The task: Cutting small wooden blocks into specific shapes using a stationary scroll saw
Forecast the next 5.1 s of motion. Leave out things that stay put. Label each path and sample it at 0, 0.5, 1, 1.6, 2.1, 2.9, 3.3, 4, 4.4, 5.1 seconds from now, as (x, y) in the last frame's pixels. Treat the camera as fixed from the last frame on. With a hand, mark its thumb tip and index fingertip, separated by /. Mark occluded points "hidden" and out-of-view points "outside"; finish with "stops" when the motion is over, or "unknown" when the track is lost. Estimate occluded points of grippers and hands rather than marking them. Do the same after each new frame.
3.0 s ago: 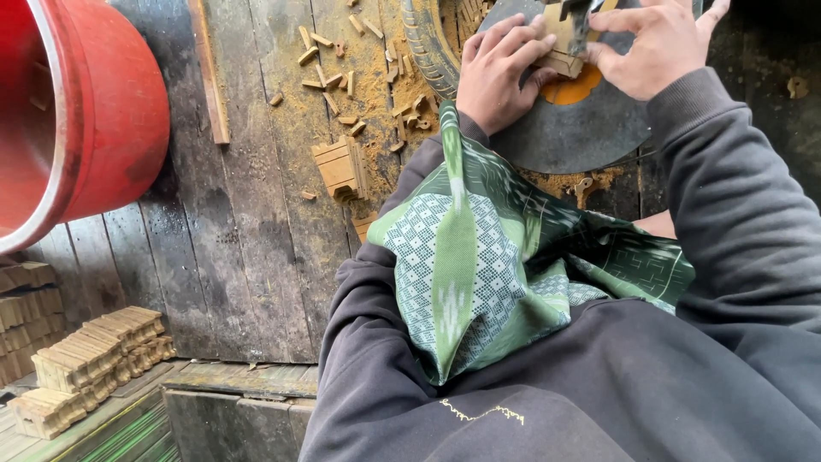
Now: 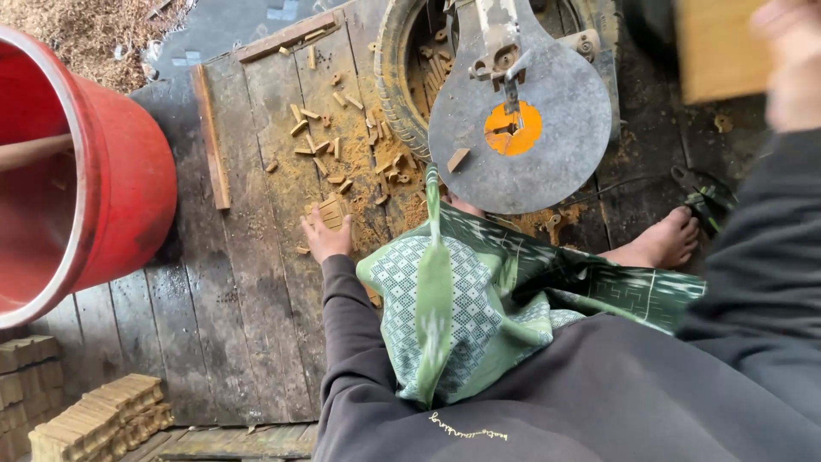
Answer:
grooved wooden block: (725, 49) (544, 150) (517, 166) (510, 160) (514, 160) (516, 155) (516, 153) (538, 136) (537, 131) (536, 126)
left hand: (348, 218)/(312, 205) (472, 181)/(458, 143) (467, 144)/(466, 123) (497, 171)/(494, 136) (494, 165)/(496, 136) (496, 163)/(496, 134) (490, 164)/(497, 135) (520, 169)/(509, 111) (523, 165)/(508, 108) (523, 160)/(506, 104)
right hand: (718, 34)/(750, 26) (539, 162)/(561, 143) (502, 196)/(524, 156) (496, 189)/(516, 155) (496, 184)/(516, 155) (499, 182)/(517, 150) (503, 182)/(521, 147) (530, 172)/(531, 128) (527, 160)/(531, 121) (528, 155)/(530, 115)

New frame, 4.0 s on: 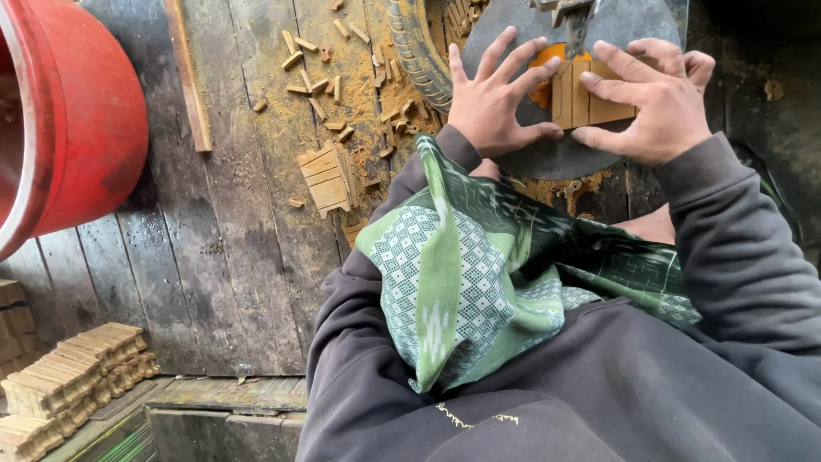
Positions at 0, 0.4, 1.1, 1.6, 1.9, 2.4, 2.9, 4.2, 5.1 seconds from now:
grooved wooden block: (590, 94) (590, 88) (590, 81) (590, 76) (589, 72) (589, 66) (589, 58) (583, 39) (571, 39)
left hand: (561, 132)/(559, 61) (566, 128)/(558, 56) (566, 122)/(557, 51) (566, 118)/(554, 47) (566, 115)/(554, 46) (565, 110)/(551, 39) (564, 104)/(550, 35) (543, 79)/(523, 56) (544, 73)/(521, 26)
right hand: (577, 137)/(584, 83) (575, 122)/(586, 75) (576, 116)/(585, 68) (576, 112)/(584, 63) (578, 108)/(584, 58) (577, 103)/(584, 53) (575, 100)/(582, 50) (577, 62)/(585, 38) (582, 35)/(597, 17)

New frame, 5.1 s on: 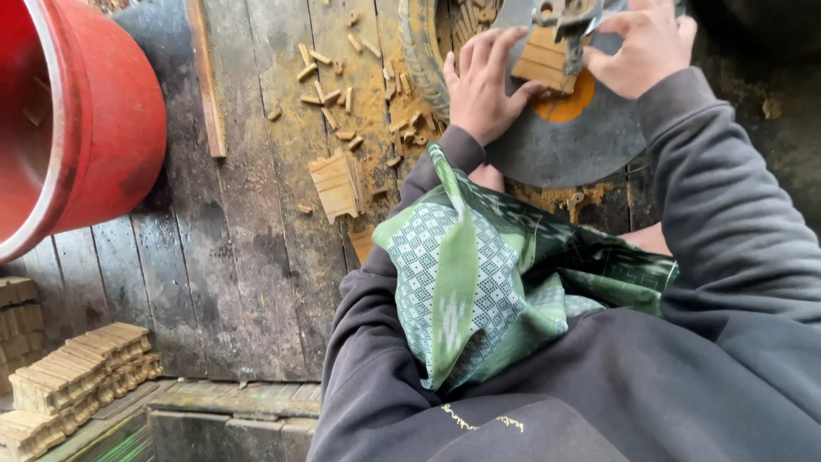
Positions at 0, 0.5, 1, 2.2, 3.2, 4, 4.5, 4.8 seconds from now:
grooved wooden block: (571, 56) outside (600, 129) (568, 125) (572, 116) (586, 97) (585, 92) (585, 87)
left hand: (545, 87)/(523, 43) (475, 59)/(468, 54) (554, 141)/(549, 104) (535, 137)/(545, 107) (536, 127)/(545, 101) (556, 125)/(557, 73) (556, 122)/(555, 73) (557, 118)/(555, 67)
right hand: (581, 53)/(596, 37) (630, 10)/outside (569, 165)/(610, 119) (541, 153)/(571, 120) (551, 144)/(572, 109) (567, 127)/(577, 88) (568, 118)/(578, 83) (567, 115)/(577, 79)

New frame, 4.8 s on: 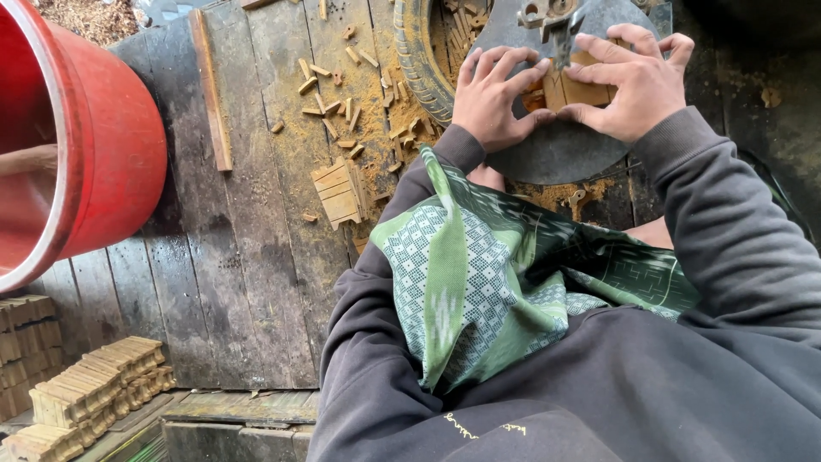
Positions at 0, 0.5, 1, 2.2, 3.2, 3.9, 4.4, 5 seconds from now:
grooved wooden block: (579, 82) (577, 79) (575, 73) (568, 57) hidden hidden hidden hidden
cut grooved wooden piece: hidden hidden hidden (541, 67) hidden (343, 137) (330, 188) (328, 183)
left hand: (552, 115)/(548, 64) (550, 110)/(545, 60) (550, 106)/(544, 56) (539, 92)/(513, 86) (503, 117)/(491, 105) (375, 134)/(311, 100) (373, 209)/(352, 191) (351, 185)/(321, 173)
right hand: (562, 111)/(571, 75) (562, 105)/(572, 73) (562, 102)/(572, 72) (568, 59)/(579, 45) unknown

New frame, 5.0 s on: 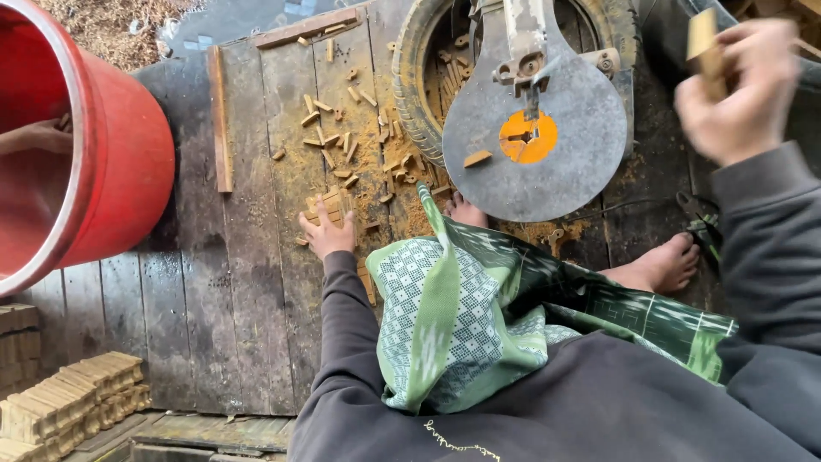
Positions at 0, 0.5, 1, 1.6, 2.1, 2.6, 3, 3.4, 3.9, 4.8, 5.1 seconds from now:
grooved wooden block: (707, 54) (555, 173) (547, 179) (534, 174) (531, 169) (530, 169) (533, 167) (532, 166) (531, 162) (536, 162) (540, 161)
left hand: (348, 213)/(319, 199) (360, 201)/(318, 184) (434, 140)/(443, 131) (514, 176)/(521, 147) (509, 174)/(520, 145) (514, 172)/(518, 144) (506, 169)/(518, 145) (501, 169)/(518, 144) (503, 169)/(519, 144) (507, 171)/(518, 145) (510, 177)/(521, 146)
right hand: (700, 76)/(717, 75) (536, 204)/(563, 175) (527, 205)/(555, 170) (511, 195)/(541, 163) (507, 191)/(538, 160) (512, 192)/(536, 160) (512, 191)/(537, 159) (513, 189)/(538, 157) (514, 189)/(538, 157) (522, 189)/(542, 157) (533, 190)/(544, 154)

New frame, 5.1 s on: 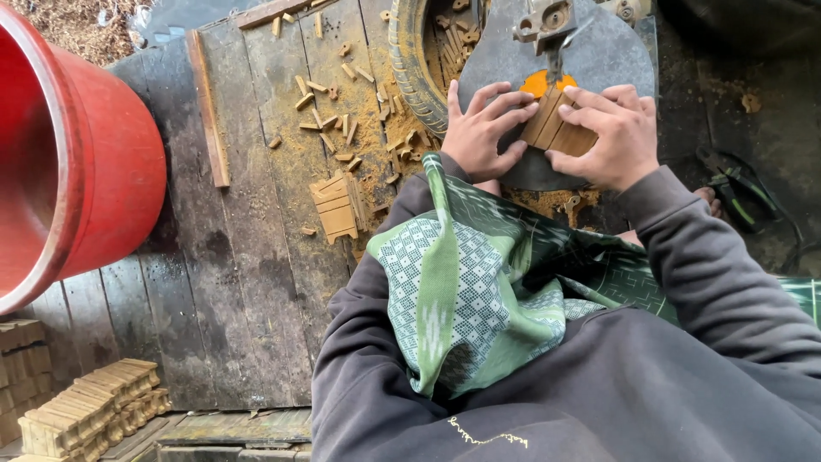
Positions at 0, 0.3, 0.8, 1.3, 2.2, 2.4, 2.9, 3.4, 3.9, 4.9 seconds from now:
grooved wooden block: (558, 123) (570, 116) (574, 110) (575, 103) (575, 101) (574, 99) (572, 95) (571, 91) (568, 86) (567, 80)
left hand: (526, 144)/(536, 109) (540, 149)/(540, 94) (549, 147)/(540, 87) (550, 145)/(539, 84) (551, 137)/(537, 77) (551, 136)/(537, 77) (551, 131)/(536, 72) (550, 128)/(535, 69) (547, 124)/(533, 67) (549, 119)/(531, 61)
right hand: (551, 155)/(562, 116) (568, 148)/(565, 110) (563, 144)/(565, 101) (564, 138)/(567, 98) (566, 131)/(566, 90) (567, 130)/(565, 86) (564, 127)/(563, 81) (564, 122)/(563, 76) (563, 117)/(563, 73) (562, 111)/(566, 72)

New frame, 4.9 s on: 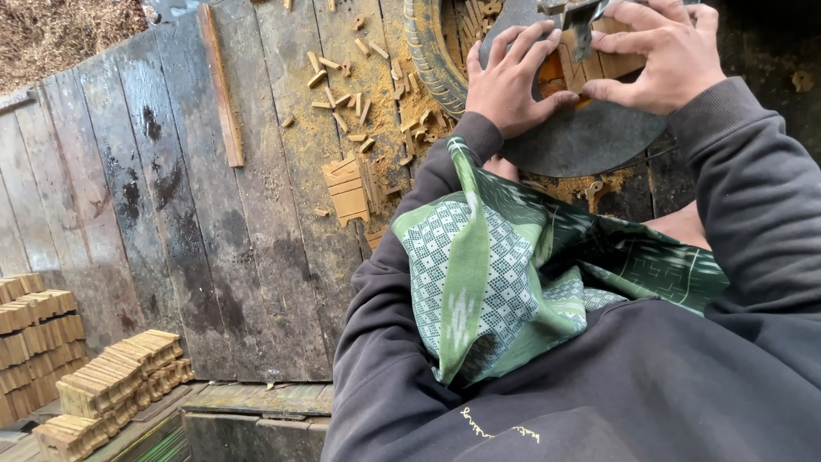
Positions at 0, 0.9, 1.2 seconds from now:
grooved wooden block: (597, 55) (595, 41) (591, 39)
left hand: (575, 98)/(558, 33) (560, 85)/(552, 31) (562, 76)/(539, 46)
right hand: (589, 90)/(596, 45) (590, 75)/(594, 40) (588, 69)/(592, 36)

